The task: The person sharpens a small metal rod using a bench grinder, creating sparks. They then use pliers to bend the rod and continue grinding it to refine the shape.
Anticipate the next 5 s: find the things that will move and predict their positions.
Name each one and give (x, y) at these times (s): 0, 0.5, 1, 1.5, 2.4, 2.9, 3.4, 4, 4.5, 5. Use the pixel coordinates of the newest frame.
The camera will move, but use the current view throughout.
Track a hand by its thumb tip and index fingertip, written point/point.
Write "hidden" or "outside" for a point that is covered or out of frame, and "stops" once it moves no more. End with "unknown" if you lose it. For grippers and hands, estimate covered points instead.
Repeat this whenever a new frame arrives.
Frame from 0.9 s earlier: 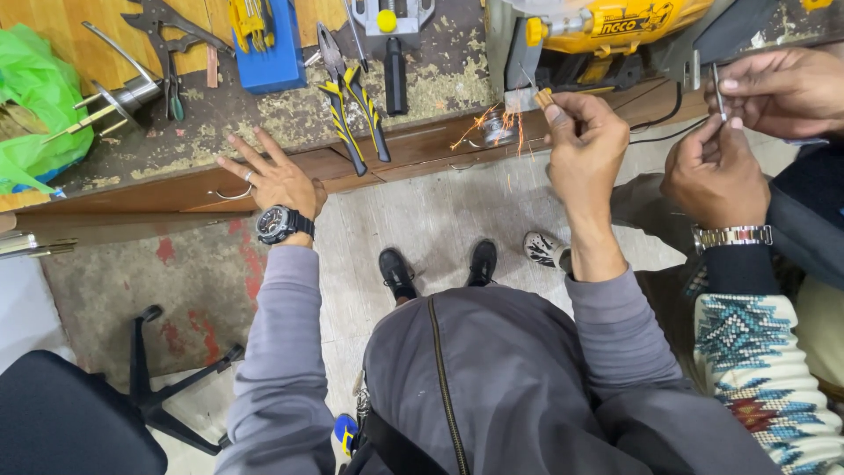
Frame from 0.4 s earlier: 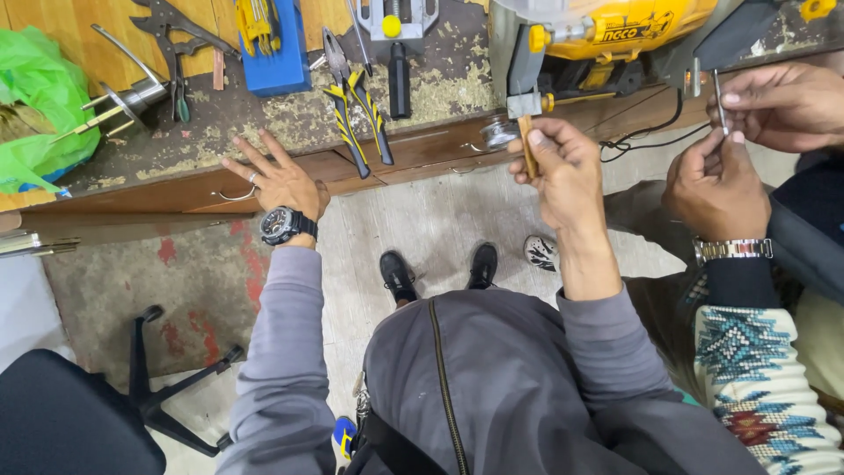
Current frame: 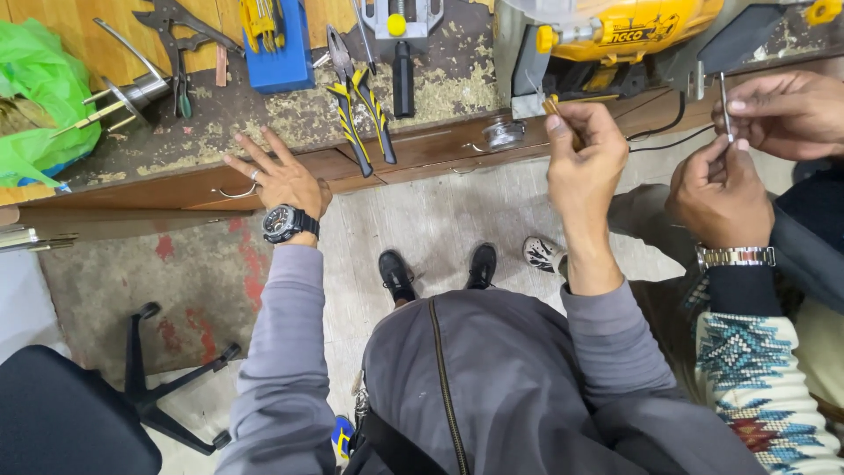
small metal pick with wooden handle: (551, 108) (565, 97) (562, 90) (550, 88) (533, 99) (529, 98) (534, 101) (541, 121) (545, 140) (554, 149)
left hand: (287, 176)/(262, 129) (276, 184)/(259, 128) (282, 185)/(259, 128) (278, 185)/(260, 129) (320, 186)/(259, 127) (283, 177)/(261, 127) (282, 177)/(260, 128) (283, 178)/(261, 127) (290, 180)/(260, 128) (311, 184)/(258, 127)
right hand: (554, 117)/(556, 110) (575, 106)/(570, 92) (568, 96)/(567, 83) (555, 93)/(555, 82) (533, 110)/(535, 107) (531, 108)/(531, 103) (535, 112)/(537, 106) (544, 122)/(543, 117) (558, 153)/(529, 144) (563, 165)/(542, 162)

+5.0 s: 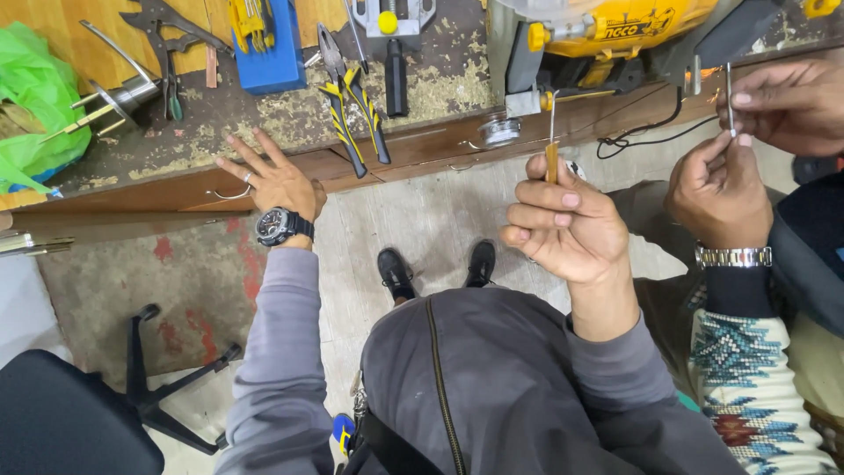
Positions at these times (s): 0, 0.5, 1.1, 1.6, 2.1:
small metal pick with wooden handle: (551, 148) (556, 148) (541, 105) (534, 103) (536, 99)
left hand: (308, 184)/(253, 128) (289, 182)/(253, 128) (319, 188)/(253, 127) (318, 188)/(252, 127) (272, 185)/(253, 128)
right hand: (561, 164)/(540, 162) (564, 166)/(547, 164) (545, 108)/(543, 101) (538, 101)/(538, 98) (540, 97)/(541, 94)

